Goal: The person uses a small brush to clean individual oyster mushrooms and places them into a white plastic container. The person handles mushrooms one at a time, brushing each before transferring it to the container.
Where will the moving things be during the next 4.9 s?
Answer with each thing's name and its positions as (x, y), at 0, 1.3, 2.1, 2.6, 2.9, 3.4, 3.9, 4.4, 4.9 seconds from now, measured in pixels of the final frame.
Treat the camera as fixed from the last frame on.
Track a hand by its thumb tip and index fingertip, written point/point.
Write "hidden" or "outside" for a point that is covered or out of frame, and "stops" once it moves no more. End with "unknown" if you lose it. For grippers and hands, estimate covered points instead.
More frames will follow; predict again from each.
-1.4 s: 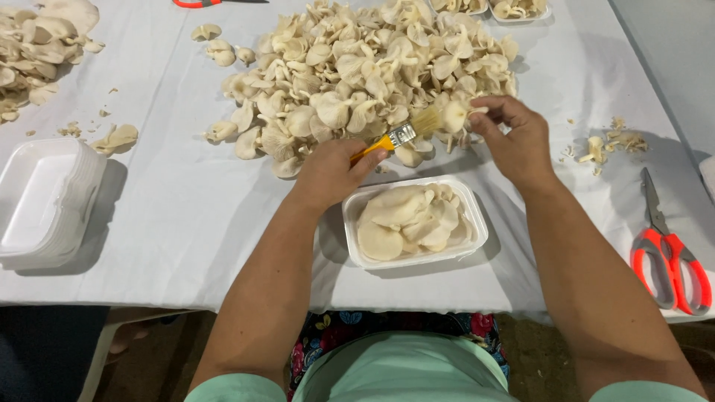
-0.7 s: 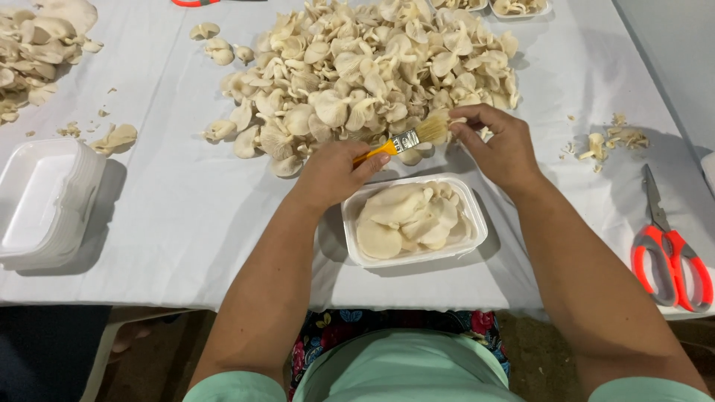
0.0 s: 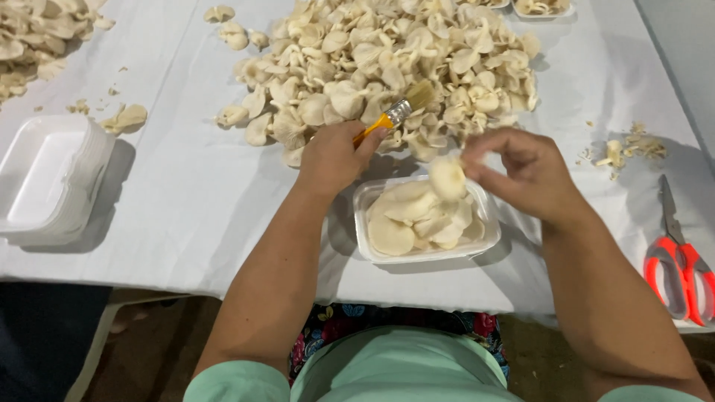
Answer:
small brush with orange handle: (391, 117) (389, 119) (392, 122) (404, 129) (413, 139) (414, 140) (412, 138) (401, 137) (413, 141)
small round oyster mushroom: (447, 179) (427, 238) stops
thin fan-shaped oyster mushroom: hidden hidden hidden (495, 114) (469, 129) (466, 131) (472, 120) (474, 118) (469, 128)
left hand: (387, 133)/(364, 154) (383, 131)/(361, 154) (383, 134)/(360, 157) (394, 143)/(372, 159) (401, 153)/(381, 167) (400, 152)/(379, 167) (400, 150)/(379, 166) (393, 150)/(368, 164) (401, 154)/(379, 170)
right hand: (457, 171)/(458, 154) (487, 158)/(480, 164) (491, 144)/(493, 136) (525, 106)/(521, 98) (492, 118)/(485, 111) (489, 118)/(481, 113) (498, 112)/(492, 106) (504, 108)/(498, 103) (491, 117)/(484, 112)

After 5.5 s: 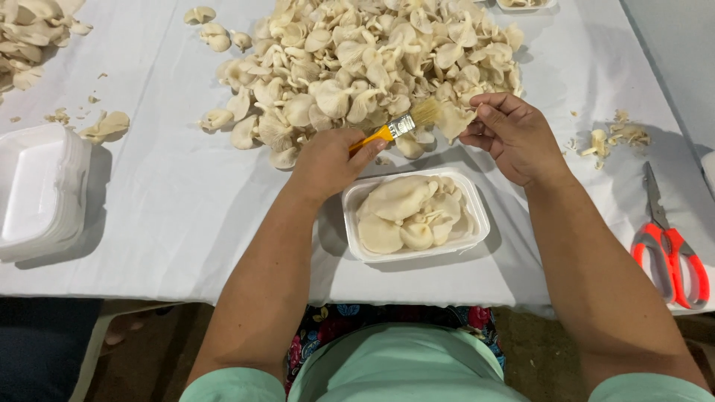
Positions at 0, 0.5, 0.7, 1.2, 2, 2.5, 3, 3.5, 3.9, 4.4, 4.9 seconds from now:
small brush with orange handle: (391, 131) (394, 134) (402, 142) (397, 140) (406, 143) (406, 144) (409, 148) (410, 143) (407, 142) (397, 139) (402, 138)
thin fan-shaped oyster mushroom: (455, 121) (456, 120) (455, 124) (459, 116) (440, 130) (441, 122) (460, 113) (446, 127) (458, 114) (457, 116) (442, 126)
left hand: (382, 142)/(362, 160) (383, 149)/(364, 158) (394, 157)/(368, 170) (388, 155)/(370, 163) (404, 148)/(375, 171) (404, 153)/(375, 173) (403, 156)/(371, 175) (404, 152)/(377, 172) (403, 148)/(374, 171) (390, 147)/(366, 168) (397, 146)/(371, 168)
right hand: (482, 109)/(475, 103) (483, 107)/(476, 102) (476, 113)/(469, 106) (488, 104)/(481, 94) (455, 121)/(446, 111) (465, 114)/(457, 103) (487, 104)/(480, 89) (461, 118)/(453, 108) (481, 107)/(474, 92) (483, 107)/(475, 95) (460, 122)/(452, 110)

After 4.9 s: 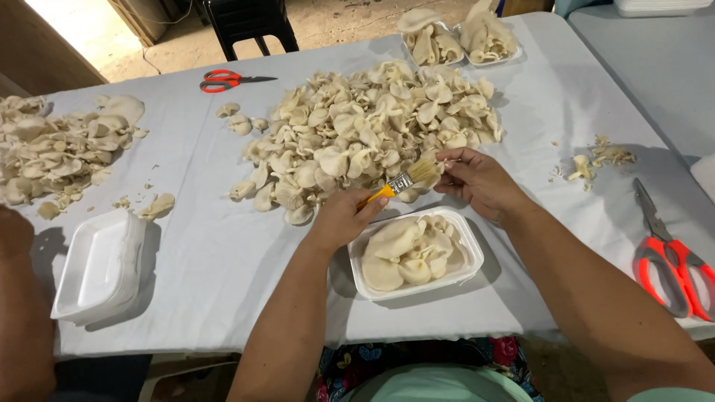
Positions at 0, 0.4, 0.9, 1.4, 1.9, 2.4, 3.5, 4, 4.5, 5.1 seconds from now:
small brush with orange handle: (392, 188) (388, 189) (391, 188) (393, 189) (389, 187) (385, 185) (385, 189) (379, 185) stops
thin fan-shaped oyster mushroom: (431, 172) (445, 160) (441, 169) (433, 175) (450, 157) (451, 197) (460, 225) (450, 230) stops
left hand: (388, 195)/(370, 216) (382, 195)/(369, 213) (385, 197)/(369, 214) (387, 198)/(370, 220) (380, 200)/(370, 213) (378, 195)/(360, 217) (378, 205)/(359, 219) (373, 202)/(351, 219) (370, 204)/(363, 216) (369, 202)/(368, 201)
right hand: (446, 167)/(438, 157) (464, 154)/(457, 144) (457, 162)/(449, 152) (446, 168)/(439, 160) (474, 154)/(464, 141) (471, 190)/(466, 183) (473, 224)/(469, 220) (466, 231)/(455, 225) (453, 181)/(452, 182) (421, 175)/(418, 172)

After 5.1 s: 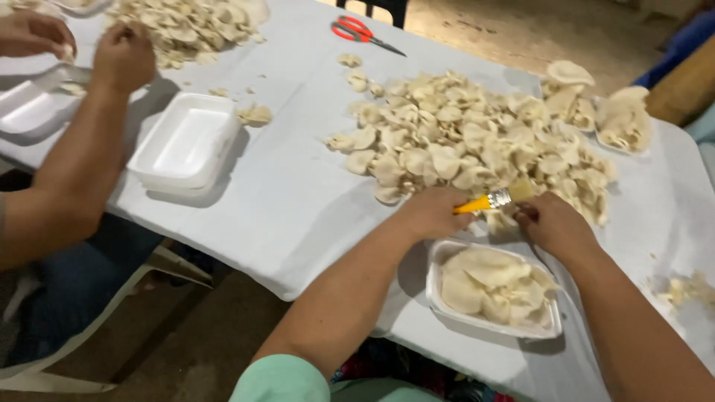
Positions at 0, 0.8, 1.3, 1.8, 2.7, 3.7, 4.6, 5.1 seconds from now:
small brush with orange handle: (489, 201) (494, 203) (512, 215) (511, 219) (505, 218) (490, 209) (494, 214) (498, 204)
broad round oyster mushroom: hidden (564, 215) (554, 220) (541, 233) (542, 232) (553, 226) (553, 227) (546, 224)
left hand: (473, 217)/(465, 214) (481, 217)/(457, 224) (495, 225)/(473, 228) (498, 228)/(475, 233) (491, 225)/(467, 231) (476, 221)/(454, 226) (480, 224)/(458, 227) (483, 218)/(464, 222)
right hand: (520, 216)/(514, 211) (592, 211)/(588, 220) (575, 217)/(566, 218) (561, 223)/(548, 225) (562, 224)/(551, 226) (577, 223)/(564, 222) (579, 223)/(565, 220) (572, 228)/(562, 225)

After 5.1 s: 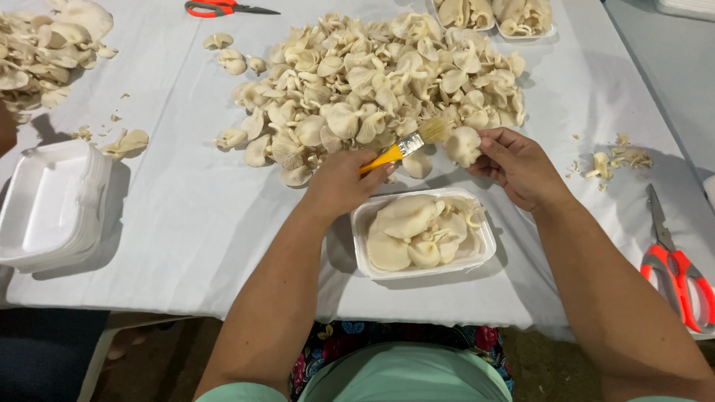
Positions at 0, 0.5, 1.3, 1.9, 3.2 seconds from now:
small brush with orange handle: (400, 148) (410, 162) (403, 156) (375, 133) (381, 158)
broad round oyster mushroom: (463, 146) (461, 147) (467, 145) (462, 118) (449, 124)
left hand: (388, 169)/(375, 179) (397, 180)/(383, 188) (391, 173)/(376, 186) (362, 153)/(350, 156) (368, 171)/(355, 175)
right hand: (486, 142)/(478, 142) (482, 144)/(474, 140) (488, 138)/(480, 135) (487, 115)/(482, 114) (467, 127)/(462, 119)

